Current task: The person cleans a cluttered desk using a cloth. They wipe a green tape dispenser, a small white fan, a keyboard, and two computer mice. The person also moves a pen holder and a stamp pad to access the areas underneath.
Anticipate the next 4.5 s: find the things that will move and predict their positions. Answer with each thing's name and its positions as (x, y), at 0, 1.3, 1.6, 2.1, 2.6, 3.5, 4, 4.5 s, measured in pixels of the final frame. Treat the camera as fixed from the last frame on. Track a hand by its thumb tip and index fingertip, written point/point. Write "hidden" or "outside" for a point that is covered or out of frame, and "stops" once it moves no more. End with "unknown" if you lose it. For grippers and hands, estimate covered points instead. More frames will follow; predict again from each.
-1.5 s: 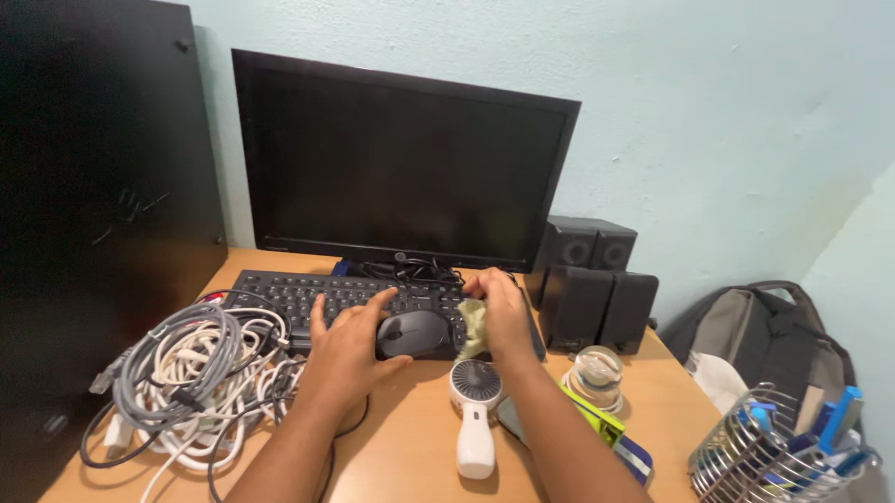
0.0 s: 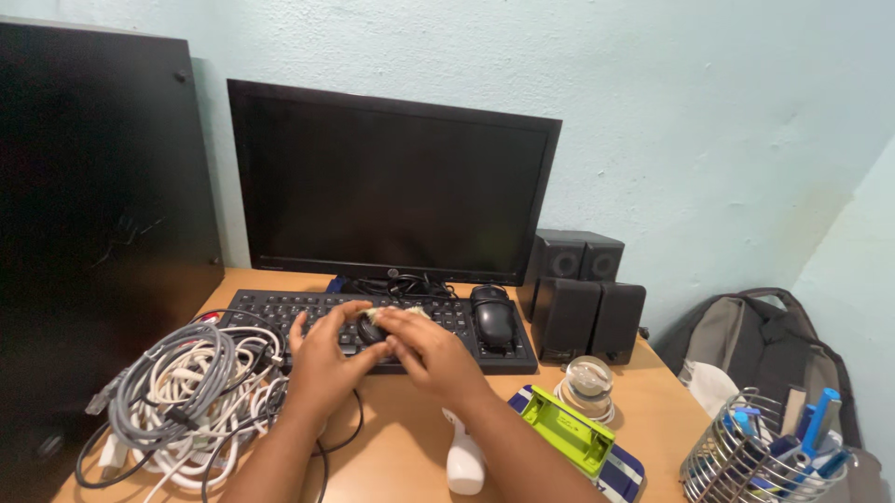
dark gray computer mouse: (372, 328) (353, 322) (376, 329) (408, 327) (410, 364) stops
glossy black wired mouse: (492, 317) (492, 317) (492, 317) (492, 317) (486, 298) (413, 328) (413, 344) (454, 305)
pale green cloth: (396, 314) (381, 305) (415, 355) (441, 363) (449, 357) (466, 343) (465, 325) (495, 324)
left hand: (391, 348)/(366, 309) (382, 341)/(346, 301) (385, 336)/(356, 317) (338, 310)/(339, 292) (349, 316)/(349, 290) (414, 350)/(389, 297) (424, 376)/(416, 316) (353, 314)/(312, 282)
right hand: (393, 342)/(378, 318) (399, 348)/(367, 310) (418, 351)/(408, 304) (427, 318)/(447, 308) (483, 324)/(476, 288) (447, 306)/(427, 306) (438, 310)/(429, 321) (473, 297)/(470, 288)

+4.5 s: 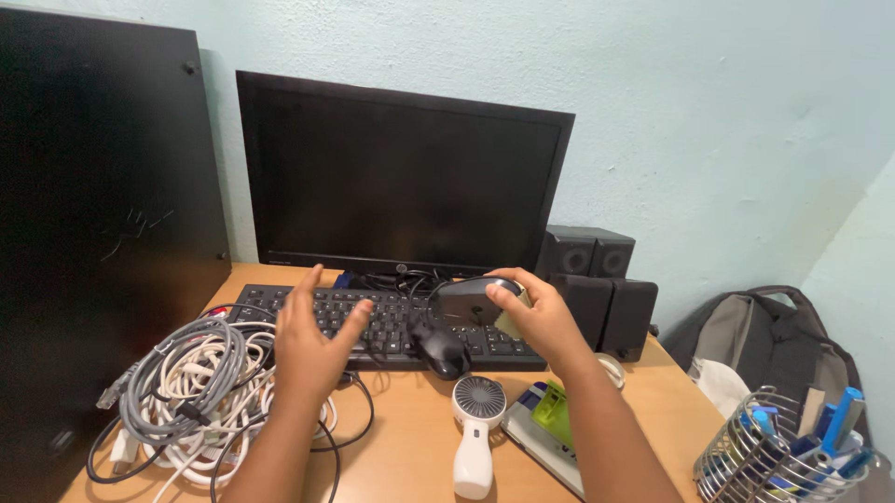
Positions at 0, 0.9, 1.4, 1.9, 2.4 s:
glossy black wired mouse: (473, 300) (437, 334) (429, 342) (443, 341) (487, 276)
pale green cloth: (512, 320) (476, 327) (466, 327) (486, 322) (516, 308)
left hand: (369, 308)/(326, 275) (426, 370)/(402, 293) (428, 379)/(401, 318) (380, 345)/(377, 343) (381, 335)/(365, 321)
right hand: (491, 292)/(486, 283) (461, 358)/(441, 318) (447, 377)/(435, 308) (466, 374)/(445, 305) (493, 288)/(504, 263)

